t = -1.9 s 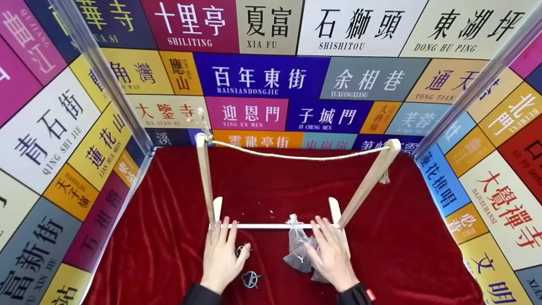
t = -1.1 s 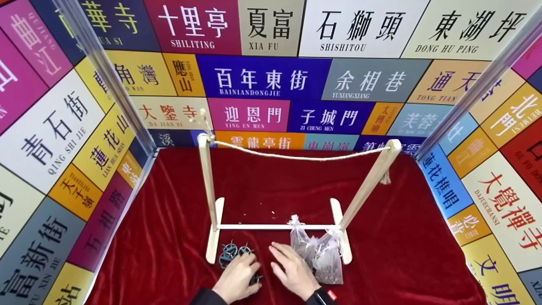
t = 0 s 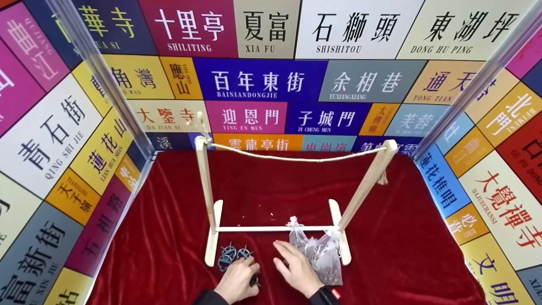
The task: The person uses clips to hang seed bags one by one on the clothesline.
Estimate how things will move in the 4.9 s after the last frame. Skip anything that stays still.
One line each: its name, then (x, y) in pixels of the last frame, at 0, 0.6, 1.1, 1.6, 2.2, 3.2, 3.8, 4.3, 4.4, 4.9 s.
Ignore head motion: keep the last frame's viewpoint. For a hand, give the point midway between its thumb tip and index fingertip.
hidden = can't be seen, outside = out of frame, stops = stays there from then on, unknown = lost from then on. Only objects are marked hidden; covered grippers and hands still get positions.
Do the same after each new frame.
teal plastic clip: (254, 279) (266, 247) (273, 246) (274, 246) (266, 239) (262, 240) (257, 228) (252, 189) (252, 181) (249, 156)
mesh seed bag: (311, 254) (311, 254) (311, 254) (311, 254) (311, 254) (298, 256) (300, 254) (293, 231) (291, 225) (283, 207)
left hand: (261, 274) (274, 245) (277, 241) (276, 239) (268, 232) (265, 232) (260, 219) (252, 182) (251, 174) (249, 147)
right hand: (280, 246) (276, 247) (278, 243) (278, 242) (305, 226) (314, 245) (306, 241) (301, 215) (300, 209) (292, 190)

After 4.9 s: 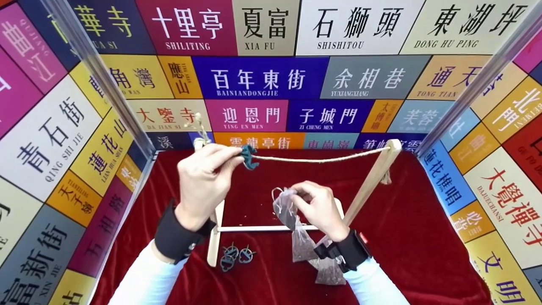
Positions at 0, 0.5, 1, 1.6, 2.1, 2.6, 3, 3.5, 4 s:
teal plastic clip: (249, 158) (249, 160) (250, 160) (251, 160) (251, 170) stops
mesh seed bag: (285, 209) (279, 203) (263, 183) (257, 182) (254, 189) stops
left hand: (249, 149) (251, 150) (251, 150) (254, 153) (253, 167) (239, 197) (253, 223) (265, 239) (259, 243)
right hand: (294, 190) (287, 183) (273, 160) (264, 157) (268, 166) (313, 187) (324, 216) (317, 233) (292, 246)

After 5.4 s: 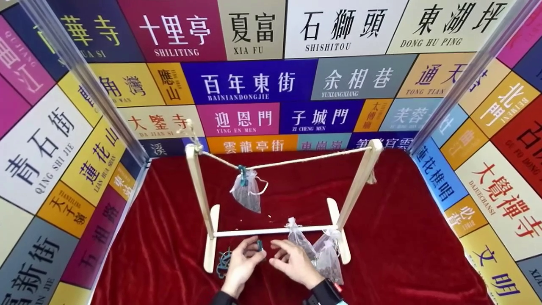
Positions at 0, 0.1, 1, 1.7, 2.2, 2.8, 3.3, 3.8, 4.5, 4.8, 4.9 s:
teal plastic clip: (259, 246) (261, 247) (266, 249) (260, 250) (255, 252) (255, 259) (253, 253) (248, 223) (258, 169) stops
mesh seed bag: (299, 239) (299, 239) (299, 239) (299, 239) (294, 248) (295, 248) (296, 248) (295, 242) (282, 206) (276, 195) (276, 195)
left hand: (267, 241) (269, 242) (269, 238) (265, 241) (262, 242) (259, 249) (255, 241) (250, 217) (261, 163) (262, 156) (262, 156)
right hand: (276, 247) (275, 248) (276, 248) (282, 244) (303, 229) (300, 232) (301, 233) (304, 232) (289, 197) (285, 181) (285, 180)

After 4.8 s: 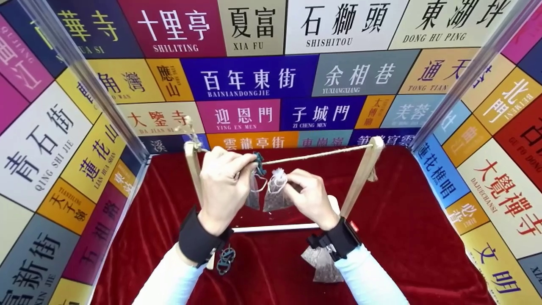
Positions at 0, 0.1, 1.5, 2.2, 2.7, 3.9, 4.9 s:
teal plastic clip: (258, 164) (259, 164) (265, 170) (264, 176) stops
left hand: (262, 153) (262, 153) (267, 162) (247, 202) (247, 224) (236, 242) (235, 250)
right hand: (286, 179) (285, 177) (279, 170) (309, 189) (313, 215) (271, 242) (260, 248)

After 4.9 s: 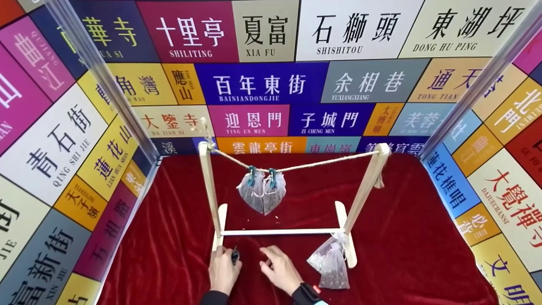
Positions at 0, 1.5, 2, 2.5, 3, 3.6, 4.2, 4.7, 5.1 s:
teal plastic clip: (235, 256) (274, 243) (278, 246) (281, 247) (281, 248) (273, 243) (273, 250) (274, 252) (277, 231)
mesh seed bag: (335, 271) (335, 271) (335, 271) (335, 271) (335, 271) (335, 271) (335, 271) (330, 268) (321, 251)
left hand: (241, 252) (276, 243) (279, 243) (285, 240) (286, 242) (281, 234) (281, 237) (282, 237) (283, 224)
right hand: (266, 251) (279, 239) (283, 240) (288, 245) (287, 247) (324, 231) (341, 244) (337, 254) (332, 239)

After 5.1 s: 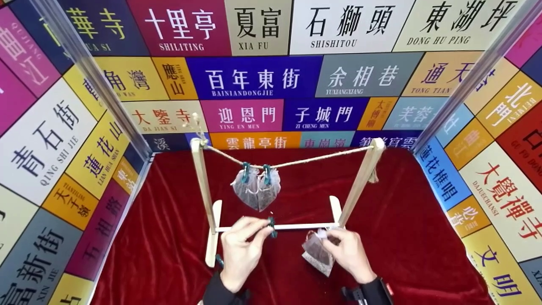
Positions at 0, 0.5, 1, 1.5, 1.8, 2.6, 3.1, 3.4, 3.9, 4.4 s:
teal plastic clip: (272, 227) (278, 186) (280, 164) (281, 167) (282, 167) (284, 170) (281, 175) stops
mesh seed bag: (316, 247) (304, 223) (297, 195) (293, 190) (293, 185) (293, 187) (288, 192) stops
left hand: (278, 220) (284, 185) (288, 154) (287, 153) (289, 154) (291, 166) (283, 203) (273, 207) (273, 220) (268, 232)
right hand: (327, 234) (315, 208) (306, 179) (303, 171) (299, 166) (296, 166) (307, 178) (320, 189) (321, 211) (312, 224)

